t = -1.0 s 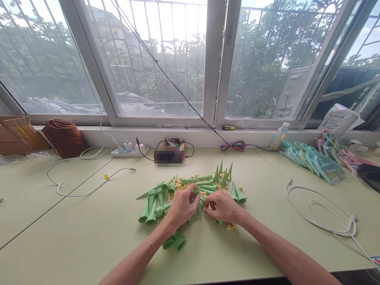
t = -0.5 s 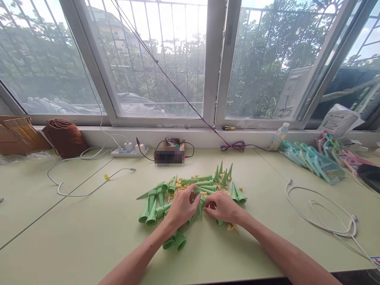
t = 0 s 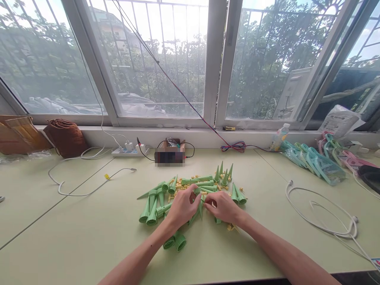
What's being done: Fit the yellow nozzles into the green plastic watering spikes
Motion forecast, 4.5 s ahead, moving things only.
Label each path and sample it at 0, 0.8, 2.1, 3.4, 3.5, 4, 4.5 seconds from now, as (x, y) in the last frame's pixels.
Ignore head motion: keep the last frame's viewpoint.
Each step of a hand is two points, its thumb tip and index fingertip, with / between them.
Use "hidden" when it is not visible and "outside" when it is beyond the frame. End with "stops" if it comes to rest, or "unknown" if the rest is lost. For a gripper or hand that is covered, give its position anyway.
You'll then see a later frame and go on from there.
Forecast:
right hand: (206, 205)/(207, 209) (206, 200)/(207, 205) (211, 188)/(212, 192) (210, 189)/(208, 190) (210, 188)/(208, 190) (210, 189)/(207, 191) (210, 190)/(207, 194)

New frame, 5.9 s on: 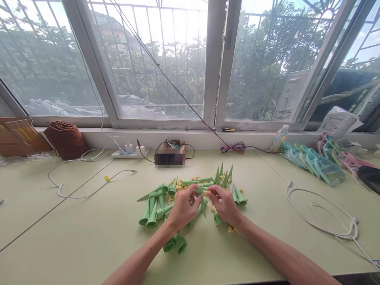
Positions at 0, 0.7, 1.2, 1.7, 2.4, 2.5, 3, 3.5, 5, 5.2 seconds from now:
right hand: (209, 192)/(207, 193) (209, 192)/(207, 197) (209, 192)/(213, 201) (209, 191)/(217, 203) (208, 194)/(206, 193) (208, 194)/(206, 192) (208, 193)/(206, 193) (209, 191)/(214, 203) (209, 193)/(207, 193) (209, 192)/(208, 197)

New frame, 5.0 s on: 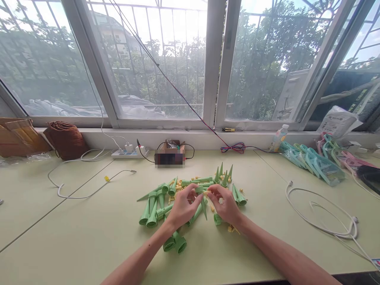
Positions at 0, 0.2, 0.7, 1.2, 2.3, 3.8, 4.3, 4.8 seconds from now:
right hand: (209, 193)/(207, 192) (209, 192)/(208, 197) (209, 193)/(208, 195) (208, 193)/(208, 197) (208, 193)/(209, 198) (208, 192)/(213, 203) (208, 194)/(209, 198) (209, 193)/(213, 201)

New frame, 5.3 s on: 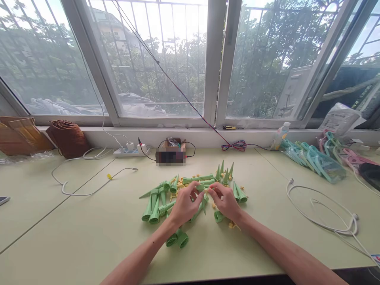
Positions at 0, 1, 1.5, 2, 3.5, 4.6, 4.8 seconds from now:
right hand: (210, 190)/(209, 193) (210, 189)/(211, 193) (210, 188)/(212, 195) (210, 190)/(210, 193) (210, 191)/(208, 189) (210, 191)/(209, 188) (209, 194)/(208, 183)

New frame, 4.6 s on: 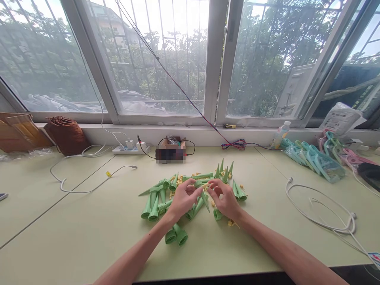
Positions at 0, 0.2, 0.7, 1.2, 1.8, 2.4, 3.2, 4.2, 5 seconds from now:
green plastic watering spike: (203, 196) (204, 195) (204, 194) (205, 189) (205, 185) (204, 187) (203, 187) (203, 189) (198, 187)
left hand: (204, 187)/(199, 186) (203, 185)/(197, 184) (201, 184)/(197, 184) (201, 182)/(197, 184) (202, 184)/(199, 188) (202, 190)/(201, 187) (203, 193)/(204, 192) (203, 196)/(207, 195) (194, 191)/(197, 187)

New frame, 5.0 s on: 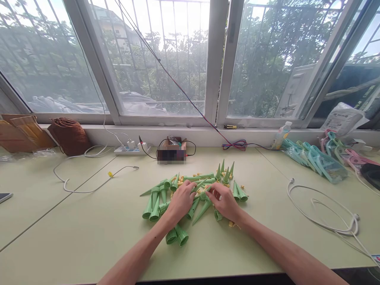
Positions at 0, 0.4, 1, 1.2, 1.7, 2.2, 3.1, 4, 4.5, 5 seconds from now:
green plastic watering spike: (199, 187) (203, 188) (207, 189) (208, 190) (246, 163) (237, 172) (237, 172) (236, 172) (235, 174) (230, 174)
left hand: (195, 192)/(198, 188) (201, 192)/(201, 192) (206, 195)/(207, 198) (207, 195)/(208, 193) (204, 188)/(204, 190) (204, 188)/(205, 192) stops
right hand: (207, 192)/(206, 193) (210, 189)/(208, 190) (207, 194)/(206, 193) (209, 192)/(207, 193) (247, 161)/(248, 165) (236, 168)/(241, 174) (240, 175)/(238, 170) (237, 178)/(237, 169) (232, 179)/(233, 172) (229, 181)/(227, 174)

